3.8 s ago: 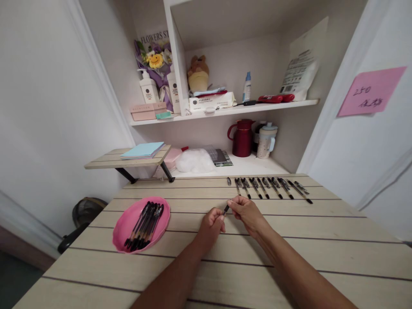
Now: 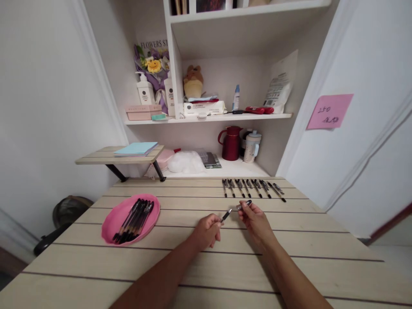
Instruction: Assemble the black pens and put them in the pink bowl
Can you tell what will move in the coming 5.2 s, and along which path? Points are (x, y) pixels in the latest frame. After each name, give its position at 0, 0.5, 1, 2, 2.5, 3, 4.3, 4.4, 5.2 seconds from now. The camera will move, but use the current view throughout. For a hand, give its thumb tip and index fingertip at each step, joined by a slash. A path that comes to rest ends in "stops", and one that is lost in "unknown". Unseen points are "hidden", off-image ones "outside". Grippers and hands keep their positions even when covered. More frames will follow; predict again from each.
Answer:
black pen: (223, 219) (224, 220) (223, 218) (195, 199) (127, 214) hidden hidden hidden hidden
black pen: (225, 189) (225, 189) (225, 189) (225, 189) (225, 189) (225, 189) (201, 207) stops
clear pen cap with black clip: (245, 204) (241, 204) (229, 209) (199, 194) hidden hidden hidden hidden hidden
left hand: (222, 225)/(221, 227) (222, 225)/(222, 228) (223, 224)/(221, 225) (193, 206)/(193, 206) (127, 216)/(127, 222) (131, 205)/(131, 209) (202, 197)/(201, 197) stops
right hand: (243, 204)/(242, 204) (239, 203)/(237, 203) (225, 212)/(225, 212) (216, 221)/(221, 229) (214, 231)/(219, 236) (216, 221)/(218, 229) (235, 190)/(229, 190) (235, 190)/(229, 191) (223, 192)/(223, 193)

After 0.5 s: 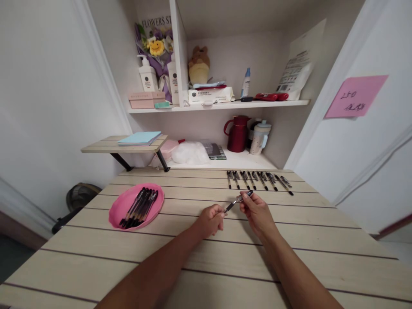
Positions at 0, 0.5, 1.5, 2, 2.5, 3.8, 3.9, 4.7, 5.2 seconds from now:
black pen: (227, 210) (226, 208) (198, 189) (132, 201) hidden hidden hidden hidden hidden
black pen: (229, 181) (229, 181) (229, 181) (229, 181) (229, 181) (204, 197) (204, 196) (206, 197) (212, 198)
clear pen cap with black clip: (246, 195) (233, 200) (202, 184) hidden hidden hidden hidden hidden hidden
left hand: (225, 215)/(225, 218) (226, 214)/(224, 215) (196, 196)/(197, 196) (131, 203)/(132, 209) (135, 194)/(136, 197) (205, 187)/(205, 188) (205, 187)/(205, 188) (208, 188)/(208, 189) (214, 191)/(216, 192)
right hand: (243, 195)/(241, 194) (229, 202)/(228, 203) (219, 211)/(223, 219) (217, 220)/(221, 225) (219, 211)/(221, 218) (239, 181)/(233, 181) (239, 182)/(233, 182) (227, 183)/(226, 184) (226, 189)/(223, 190)

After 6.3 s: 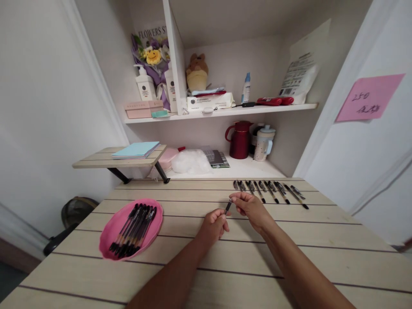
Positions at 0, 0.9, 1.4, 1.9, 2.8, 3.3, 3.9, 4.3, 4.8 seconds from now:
black pen: (226, 211) (226, 211) (226, 211) (227, 211) (226, 211) (219, 207) (218, 206) (226, 211) (237, 220)
clear pen cap with black clip: (235, 185) (235, 185) (235, 185) (235, 185) (235, 185) (230, 185) (225, 185) (240, 200) (256, 202)
small silver pen tip: (231, 199) (231, 200) (230, 201) (231, 202) (231, 201) (222, 194) (221, 193) (232, 201) (244, 209)
left hand: (227, 216)/(231, 216) (226, 215)/(230, 215) (227, 216)/(231, 216) (226, 216)/(231, 216) (226, 216)/(230, 216) (220, 209)/(224, 211) (220, 208)/(223, 210) (228, 216)/(231, 217) (236, 226)/(240, 229)
right hand: (231, 198)/(231, 198) (232, 199)/(229, 198) (231, 200)/(231, 203) (231, 202)/(232, 202) (231, 201)/(230, 198) (232, 185)/(230, 183) (230, 190)/(227, 186) (237, 204)/(241, 209) (253, 206)/(253, 199)

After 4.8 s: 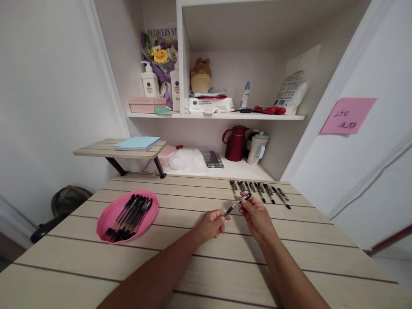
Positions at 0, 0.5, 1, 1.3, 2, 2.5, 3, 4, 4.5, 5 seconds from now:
black pen: (227, 213) (226, 212) (225, 213) (218, 206) (130, 204) hidden hidden hidden hidden hidden
black pen: (234, 191) (234, 191) (234, 191) (234, 191) (234, 191) (234, 191) (233, 189) (207, 203) (210, 204) (222, 207)
clear pen cap with black clip: (245, 197) (232, 204) (231, 206) (222, 199) (133, 198) hidden hidden hidden hidden hidden
left hand: (226, 218)/(229, 221) (225, 217)/(227, 223) (225, 218)/(227, 224) (221, 211)/(221, 214) (128, 210)/(129, 214) (130, 207)/(130, 208) (141, 197)/(143, 196) (210, 200)/(213, 204) (211, 201)/(215, 205) (223, 209)/(226, 215)
right hand: (242, 201)/(243, 195) (228, 208)/(228, 204) (226, 209)/(224, 208) (234, 207)/(227, 209) (220, 216)/(220, 223) (226, 204)/(226, 208) (234, 198)/(234, 198) (235, 187)/(238, 184) (240, 191)/(237, 190) (236, 187)/(235, 188)

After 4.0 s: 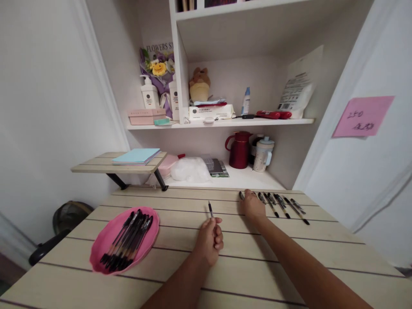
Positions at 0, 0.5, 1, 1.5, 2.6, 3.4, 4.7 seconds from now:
black pen: (212, 219) (215, 219) (229, 224) (232, 225) (233, 228) stops
small silver pen tip: hidden hidden (243, 205) (237, 209) (238, 213) stops
left hand: (215, 218)/(219, 221) (218, 219)/(222, 223) (232, 229)/(236, 236) (234, 231)/(238, 238) stops
right hand: (243, 200)/(246, 196) (248, 205)/(246, 202) (244, 203)/(243, 202) (235, 208)/(237, 210) (236, 211)/(240, 217) stops

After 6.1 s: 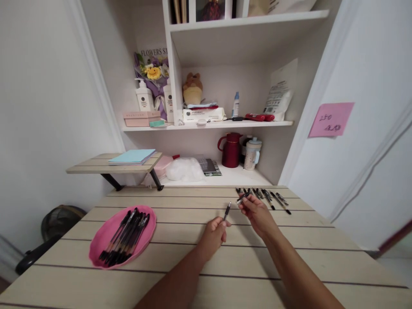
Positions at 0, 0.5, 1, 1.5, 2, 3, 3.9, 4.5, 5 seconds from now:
black pen: (225, 218) (226, 218) (225, 218) (220, 214) (146, 210) hidden hidden hidden hidden
black pen: (244, 199) (244, 199) (244, 199) (244, 199) (244, 199) (245, 199) (212, 217) (217, 221) (226, 219)
clear pen cap with black clip: (243, 197) (236, 198) (228, 206) (221, 203) (151, 202) hidden hidden hidden hidden
left hand: (228, 222)/(230, 227) (228, 223)/(231, 229) (227, 223)/(229, 229) (223, 220)/(225, 223) (147, 216)/(150, 218) (229, 231)/(230, 232) (213, 210)/(213, 213) (218, 212)/(220, 216) (228, 220)/(229, 225)
right hand: (242, 198)/(242, 197) (234, 199)/(237, 203) (226, 207)/(232, 213) (234, 211)/(231, 217) (231, 231)/(233, 237) (247, 207)/(246, 208) (245, 197)/(248, 198) (244, 203)/(244, 206) (239, 200)/(240, 199)

